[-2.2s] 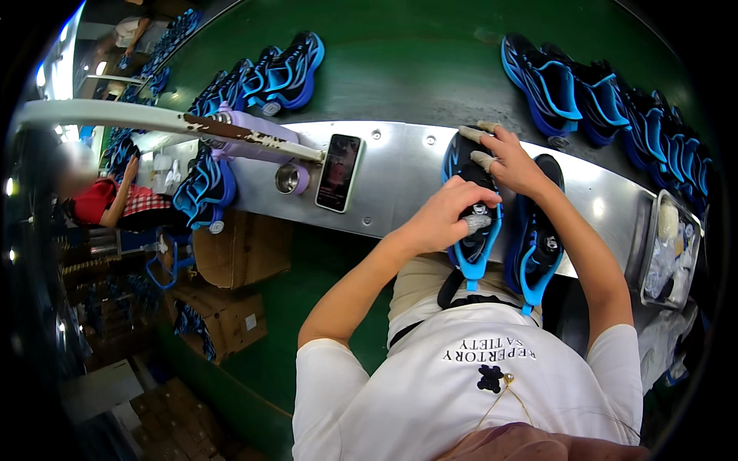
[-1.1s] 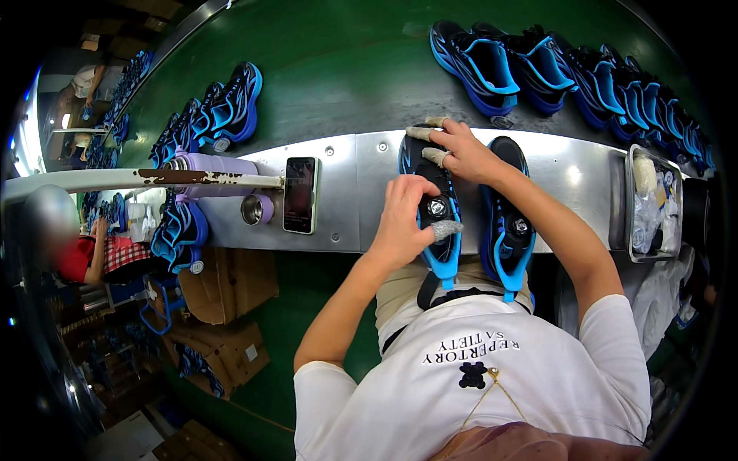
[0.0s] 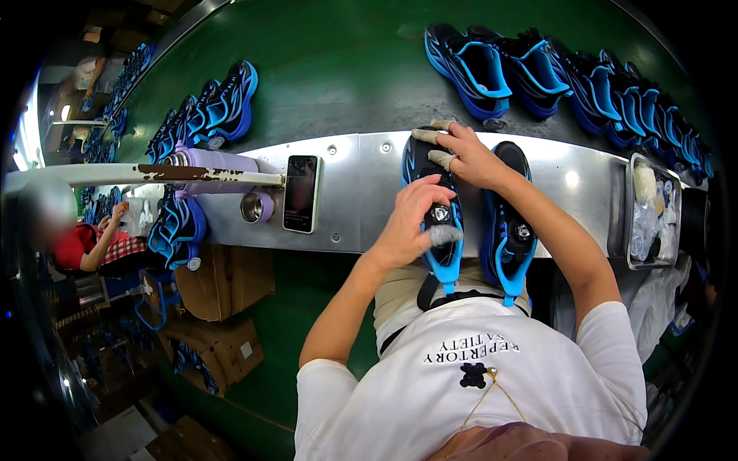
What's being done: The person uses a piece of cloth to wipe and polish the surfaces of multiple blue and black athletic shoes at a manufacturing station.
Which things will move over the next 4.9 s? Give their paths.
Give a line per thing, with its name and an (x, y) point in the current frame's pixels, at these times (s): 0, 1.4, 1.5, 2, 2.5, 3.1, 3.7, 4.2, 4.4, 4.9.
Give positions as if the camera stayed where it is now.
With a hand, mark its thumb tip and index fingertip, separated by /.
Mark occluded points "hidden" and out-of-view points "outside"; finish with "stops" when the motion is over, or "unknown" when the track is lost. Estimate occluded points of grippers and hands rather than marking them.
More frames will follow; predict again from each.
black and blue athletic shoe: (435, 206) (443, 207) (445, 208) (446, 206) (454, 214) (456, 213) (462, 214) (486, 226) (461, 239) (302, 76)
black and blue athletic shoe: (511, 219) (511, 219) (511, 219) (511, 219) (511, 219) (511, 219) (530, 223) (534, 223) (515, 228) (374, 59)
left hand: (451, 227)/(444, 205) (439, 247)/(451, 237) (436, 249)/(439, 238) (448, 223)/(436, 205) (438, 239)/(439, 217) (456, 256)/(467, 239) (520, 274)/(503, 260) (522, 285)/(519, 270) (483, 213)/(460, 238) (430, 66)/(417, 66)
right hand: (435, 158)/(419, 133) (465, 194)/(456, 165) (478, 194)/(471, 149) (455, 236)/(444, 189) (470, 235)/(448, 192) (466, 233)/(449, 209) (514, 175)/(498, 163) (536, 175)/(528, 168) (560, 164)/(549, 157) (537, 104)/(533, 75)

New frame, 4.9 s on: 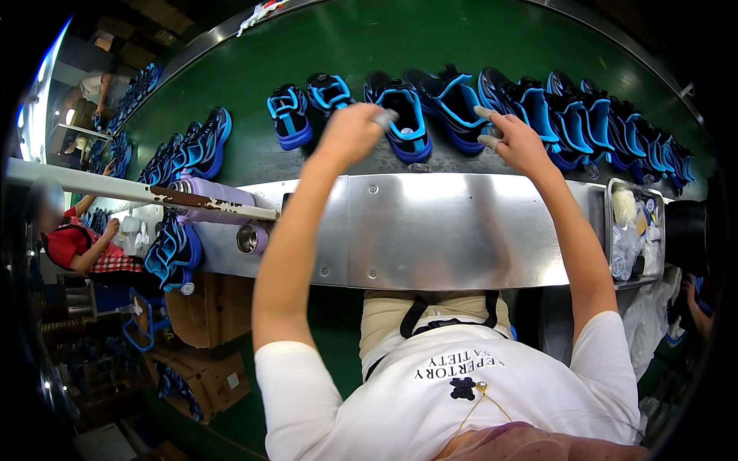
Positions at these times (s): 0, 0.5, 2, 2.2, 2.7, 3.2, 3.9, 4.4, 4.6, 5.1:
black and blue athletic shoe: (399, 118) (416, 218) (421, 256) (422, 252) (430, 254) (432, 254) (437, 257) (442, 258) stops
black and blue athletic shoe: (452, 108) (473, 223) (479, 278) (478, 269) (493, 271) (490, 272) (494, 278) (496, 281) (497, 283) (503, 283)
left hand: (383, 118)/(375, 118) (425, 275)/(419, 264) (433, 277)/(442, 248) (431, 272)/(445, 244) (436, 265)/(449, 256) (441, 267)/(452, 249) (449, 268)/(455, 249) (316, 263)/(306, 246) (320, 256)/(310, 239) (444, 262)/(453, 245)
right hand: (482, 141)/(478, 115) (490, 275)/(484, 258) (487, 271)/(479, 258) (481, 277)/(469, 263) (492, 264)/(478, 254) (495, 268)/(483, 247) (502, 275)/(488, 254) (504, 273)/(491, 251) (506, 274)/(493, 250) (511, 271)/(497, 253)

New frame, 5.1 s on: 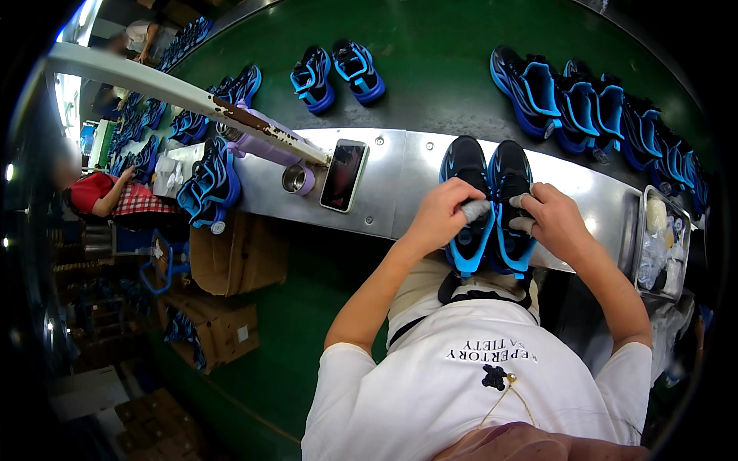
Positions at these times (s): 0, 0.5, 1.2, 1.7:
left hand: (465, 205)/(475, 191) (493, 237)/(509, 219) (523, 238)/(530, 238) (533, 238)/(536, 239)

